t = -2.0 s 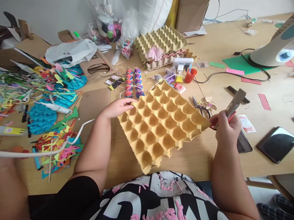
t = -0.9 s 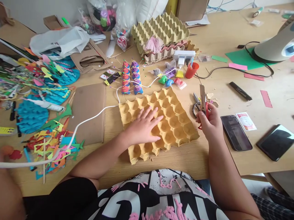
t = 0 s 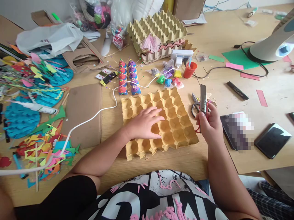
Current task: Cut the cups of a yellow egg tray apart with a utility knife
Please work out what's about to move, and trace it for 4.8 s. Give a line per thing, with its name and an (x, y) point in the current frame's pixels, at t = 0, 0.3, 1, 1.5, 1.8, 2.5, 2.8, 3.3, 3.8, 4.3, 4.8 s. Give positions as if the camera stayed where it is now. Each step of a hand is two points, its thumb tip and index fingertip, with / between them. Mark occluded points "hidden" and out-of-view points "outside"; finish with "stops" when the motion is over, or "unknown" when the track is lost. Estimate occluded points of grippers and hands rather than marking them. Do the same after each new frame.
red utility knife: (204, 106) (191, 105) (164, 102) (161, 97) (161, 97) (161, 97) (160, 96) (160, 94) stops
left hand: (159, 136)/(163, 120) (161, 127)/(161, 119) (161, 125)/(162, 117) (161, 125)/(162, 115) (161, 125)/(162, 115) (161, 125)/(162, 116) (161, 125)/(162, 116) (161, 124)/(160, 118) (161, 124)/(163, 114) (161, 124)/(162, 116) (154, 113)/(153, 104)

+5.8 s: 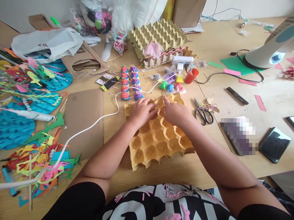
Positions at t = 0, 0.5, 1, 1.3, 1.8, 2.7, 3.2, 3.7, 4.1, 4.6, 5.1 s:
right hand: (166, 109)/(165, 96) (166, 109)/(165, 95) (167, 111)/(165, 96) (167, 112)/(166, 98) (165, 109)/(164, 95) (166, 108)/(164, 94) (168, 116)/(167, 99) (168, 114)/(166, 99) (166, 108)/(164, 95) (168, 114)/(166, 99) (169, 118)/(167, 101)

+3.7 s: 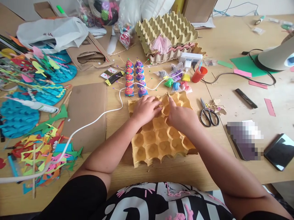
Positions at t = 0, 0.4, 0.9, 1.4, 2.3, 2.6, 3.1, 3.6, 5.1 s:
right hand: (173, 113)/(172, 97) (172, 107)/(170, 93) (173, 113)/(172, 98) (174, 118)/(173, 100) (175, 112)/(175, 98) (173, 112)/(172, 98) (173, 113)/(173, 99) (172, 111)/(171, 97) (174, 118)/(173, 98)

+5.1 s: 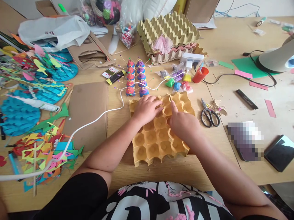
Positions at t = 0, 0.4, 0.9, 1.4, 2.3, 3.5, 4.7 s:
right hand: (175, 118)/(174, 98) (176, 118)/(175, 102) (174, 113)/(173, 99) (175, 112)/(173, 97) (174, 113)/(173, 98) (173, 106)/(171, 94) (174, 115)/(174, 99)

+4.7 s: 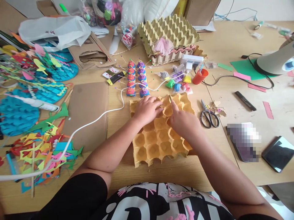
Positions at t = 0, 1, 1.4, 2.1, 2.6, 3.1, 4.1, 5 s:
right hand: (174, 116)/(174, 100) (173, 109)/(172, 95) (174, 116)/(173, 100) (174, 113)/(172, 98) (174, 116)/(173, 100) (174, 115)/(172, 99) (174, 114)/(173, 99) (174, 107)/(171, 97)

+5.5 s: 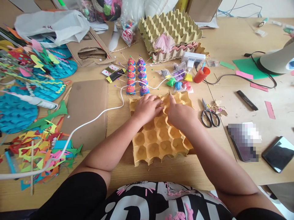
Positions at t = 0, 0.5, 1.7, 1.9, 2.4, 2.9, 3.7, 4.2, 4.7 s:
right hand: (172, 111)/(173, 95) (176, 118)/(174, 100) (177, 110)/(175, 97) (176, 111)/(174, 97) (171, 107)/(172, 102) unknown

